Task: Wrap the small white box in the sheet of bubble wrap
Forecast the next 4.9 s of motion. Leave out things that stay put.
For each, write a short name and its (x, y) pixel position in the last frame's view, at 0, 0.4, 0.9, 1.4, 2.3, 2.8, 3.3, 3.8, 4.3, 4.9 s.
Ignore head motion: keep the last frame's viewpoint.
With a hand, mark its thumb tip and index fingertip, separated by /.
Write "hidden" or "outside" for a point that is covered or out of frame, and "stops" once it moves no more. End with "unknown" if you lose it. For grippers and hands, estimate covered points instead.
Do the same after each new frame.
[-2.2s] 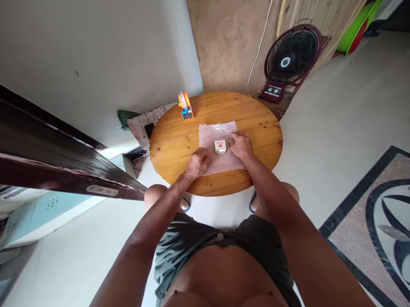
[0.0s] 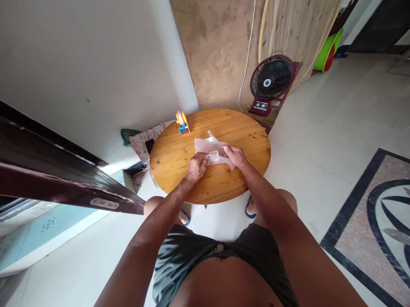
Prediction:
left hand: (209, 156)/(209, 157) (209, 153)/(208, 158) (209, 154)/(208, 158) (210, 154)/(208, 158) (215, 169)/(220, 160) (219, 172)/(220, 156) stops
right hand: (224, 146)/(220, 149) (227, 148)/(219, 146) (217, 158)/(214, 149) (217, 153)/(216, 153) (217, 151)/(217, 154) (218, 150)/(218, 154) (224, 148)/(222, 147) (216, 158)/(214, 157) (219, 157)/(216, 156) (225, 154)/(231, 145)

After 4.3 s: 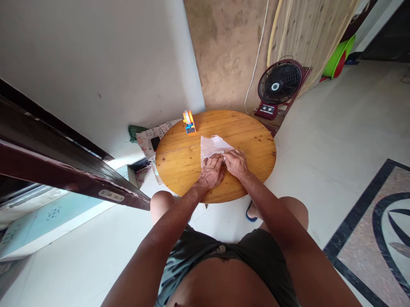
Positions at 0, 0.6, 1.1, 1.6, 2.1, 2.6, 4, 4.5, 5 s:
left hand: (222, 172)/(224, 157) (223, 172)/(225, 157) (223, 172)/(224, 157) (223, 173)/(225, 157) (227, 170)/(227, 156) (228, 166)/(229, 157) (219, 173)/(225, 159) (214, 171)/(223, 160) (201, 160)/(193, 154)
right hand: (224, 157)/(221, 156) (230, 155)/(237, 146) (229, 154)/(236, 149) (230, 152)/(232, 156) (229, 150)/(231, 154) (228, 149)/(229, 153) (223, 152)/(219, 151) (222, 153)/(218, 152) (221, 154)/(217, 154)

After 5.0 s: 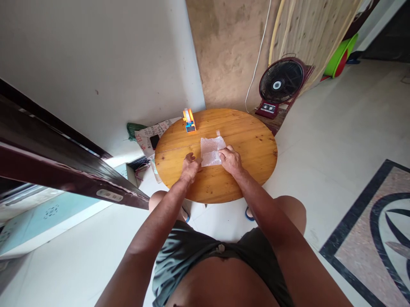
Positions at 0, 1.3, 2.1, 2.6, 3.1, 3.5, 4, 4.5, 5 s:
right hand: (221, 154)/(217, 153) (220, 154)/(217, 155) (220, 154)/(219, 156) (221, 155)/(218, 156) (223, 155)/(218, 154) (222, 154)/(219, 153) (221, 150)/(221, 154) (220, 148)/(219, 151) (219, 143)/(218, 146)

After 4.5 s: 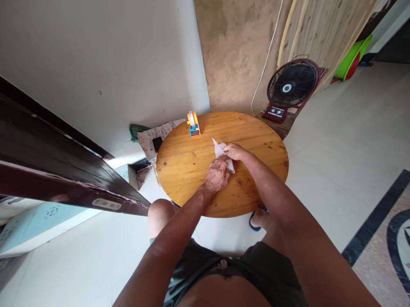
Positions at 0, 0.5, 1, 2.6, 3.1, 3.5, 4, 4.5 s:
sheet of bubble wrap: (224, 154) (224, 155) (225, 157) (225, 157) (227, 164) (226, 167) (226, 170) (226, 165)
right hand: (225, 155)/(224, 158) (224, 149)/(222, 152) (222, 151)/(224, 142) (223, 150)/(225, 150) (227, 160)/(226, 160) (233, 166)/(225, 167) (232, 169)/(222, 168) (233, 163)/(223, 160)

